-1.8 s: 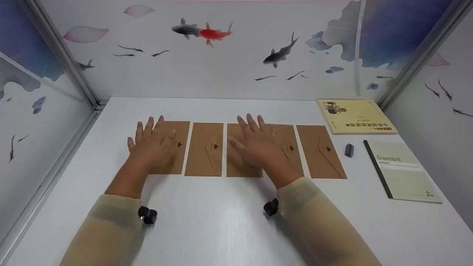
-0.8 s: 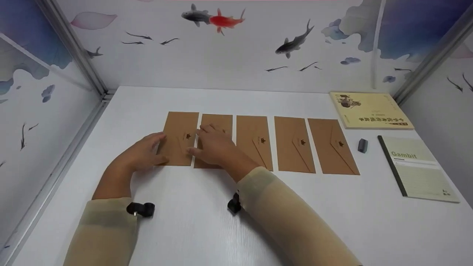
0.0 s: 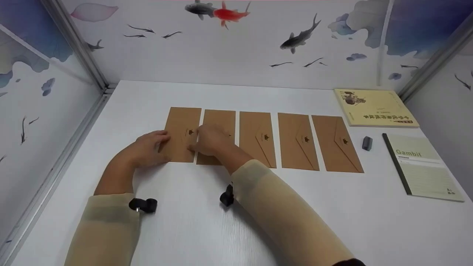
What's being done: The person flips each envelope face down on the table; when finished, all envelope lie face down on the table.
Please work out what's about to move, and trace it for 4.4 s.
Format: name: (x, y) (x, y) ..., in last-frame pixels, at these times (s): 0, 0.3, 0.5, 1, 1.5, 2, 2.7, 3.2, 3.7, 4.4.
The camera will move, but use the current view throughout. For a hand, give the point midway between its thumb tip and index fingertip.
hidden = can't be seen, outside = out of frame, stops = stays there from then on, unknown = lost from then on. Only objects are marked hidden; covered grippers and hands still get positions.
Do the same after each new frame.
brown paper envelope: (180, 134) (180, 134) (180, 134) (180, 134) (180, 133) (178, 130) (181, 126) (176, 122) (178, 127) (177, 136)
left hand: (175, 148) (176, 148) (176, 148) (175, 148) (175, 148) (176, 148) (183, 128) (177, 121) (168, 129) (169, 142)
right hand: (198, 144) (196, 134) (199, 130) (203, 127) (204, 125) (194, 130) (189, 120) (177, 129) (182, 147) (185, 153)

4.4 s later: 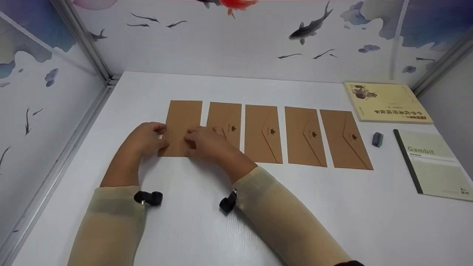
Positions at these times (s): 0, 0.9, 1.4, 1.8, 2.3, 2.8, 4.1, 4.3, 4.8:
left hand: (173, 135) (214, 125) (217, 130) (218, 130) (218, 132) (215, 137) (221, 136) (224, 130) (227, 117)
right hand: (189, 147) (230, 120) (241, 119) (242, 120) (244, 120) (246, 120) (238, 121) (235, 119) (225, 123)

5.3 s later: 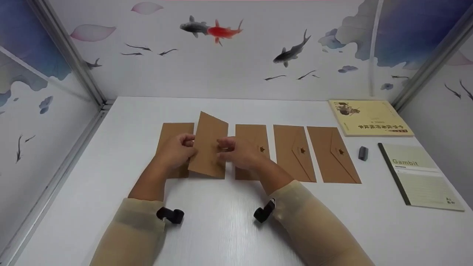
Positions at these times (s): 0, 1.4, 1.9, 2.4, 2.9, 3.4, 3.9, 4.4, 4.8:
left hand: (201, 144) (247, 147) (246, 156) (246, 165) stops
right hand: (221, 149) (273, 147) (272, 157) (272, 161) (271, 159) (272, 159) (269, 153) (275, 145) (276, 146)

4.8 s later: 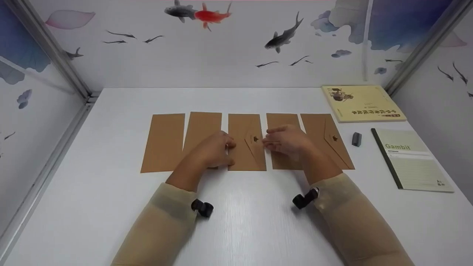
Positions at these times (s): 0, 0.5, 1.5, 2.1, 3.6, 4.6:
left hand: (238, 154) (239, 154) (249, 130) (242, 133) (262, 137) (286, 146)
right hand: (269, 135) (266, 135) (253, 131) (255, 132) (288, 123) (305, 143)

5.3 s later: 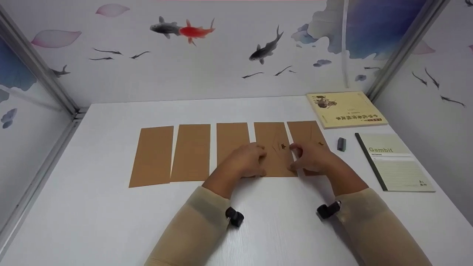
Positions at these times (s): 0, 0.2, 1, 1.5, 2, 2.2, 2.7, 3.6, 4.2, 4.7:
left hand: (270, 163) (270, 164) (269, 163) (270, 163) (270, 164) (269, 163) (277, 151) (268, 145) (264, 148) (300, 150)
right hand: (291, 160) (292, 159) (291, 161) (292, 162) (293, 157) (292, 155) (288, 140) (285, 137) (295, 133) (336, 135)

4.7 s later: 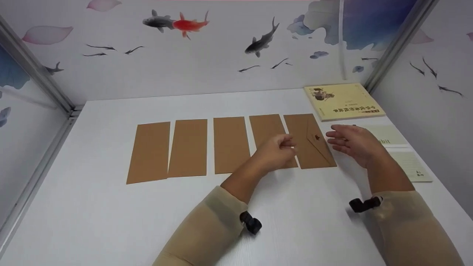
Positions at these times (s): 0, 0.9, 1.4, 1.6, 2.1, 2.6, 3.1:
left hand: (297, 143) (303, 149) (305, 149) (310, 146) (316, 137) (308, 133) (304, 141)
right hand: (333, 127) (336, 138) (332, 137) (329, 133) (323, 131) (321, 136) (330, 133)

